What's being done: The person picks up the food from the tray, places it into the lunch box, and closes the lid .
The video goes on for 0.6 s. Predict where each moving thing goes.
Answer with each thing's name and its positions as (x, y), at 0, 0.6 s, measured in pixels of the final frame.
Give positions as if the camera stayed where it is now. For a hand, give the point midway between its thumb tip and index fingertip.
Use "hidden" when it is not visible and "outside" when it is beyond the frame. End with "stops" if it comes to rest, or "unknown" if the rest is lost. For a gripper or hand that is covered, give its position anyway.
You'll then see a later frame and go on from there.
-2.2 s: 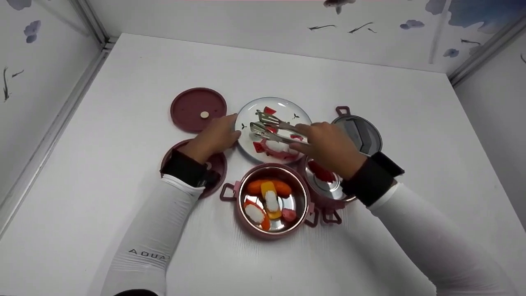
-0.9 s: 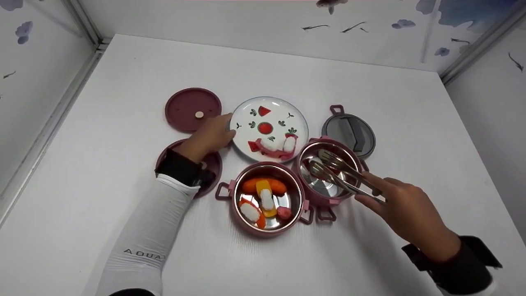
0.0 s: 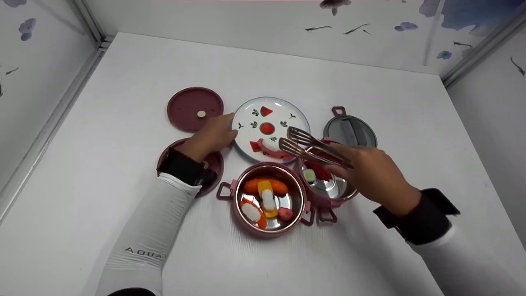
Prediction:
metal slotted tongs: (327, 155) (307, 145)
right hand: (331, 160) (309, 155)

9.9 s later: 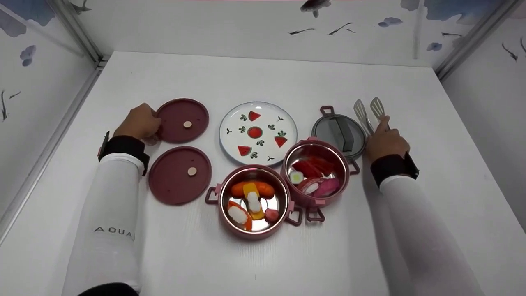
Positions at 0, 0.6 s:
maroon inner lid with cream valve: (181, 120) (209, 107)
left hand: (163, 122) (191, 92)

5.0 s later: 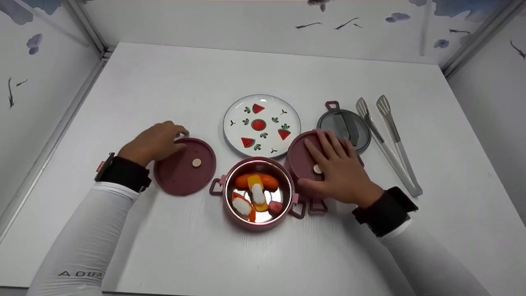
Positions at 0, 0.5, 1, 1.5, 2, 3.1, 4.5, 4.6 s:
maroon inner lid with cream valve: (185, 166) (184, 168) (198, 158) (256, 186) (255, 190) stops
left hand: (193, 142) (184, 145) (196, 132) (259, 155) (257, 158) (263, 158) (254, 165) (252, 163)

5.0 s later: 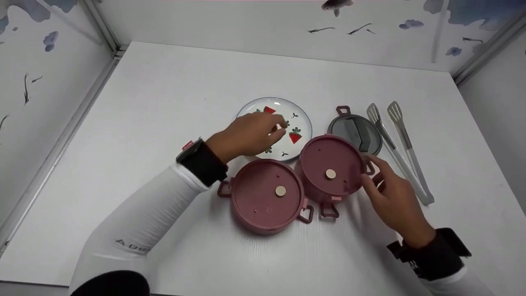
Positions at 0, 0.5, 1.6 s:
maroon inner lid with cream valve: (332, 166) (332, 166) (350, 161)
maroon steel-lined lunch box tier: (330, 173) (332, 172) (345, 168)
left hand: (289, 133) (328, 138) (335, 131)
right hand: (364, 168) (340, 201) (369, 195)

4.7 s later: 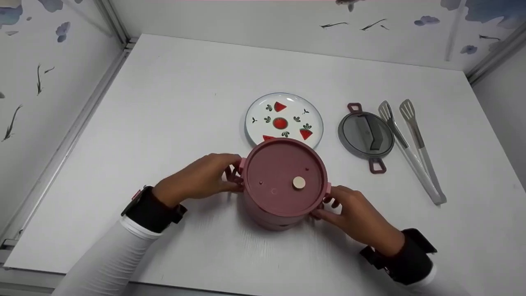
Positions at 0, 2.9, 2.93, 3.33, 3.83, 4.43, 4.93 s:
transparent gray lid with handle and clasps: (366, 136) (366, 136) (366, 136) (366, 136) (365, 135) (365, 115) (305, 161)
left hand: (250, 185) (281, 149) stops

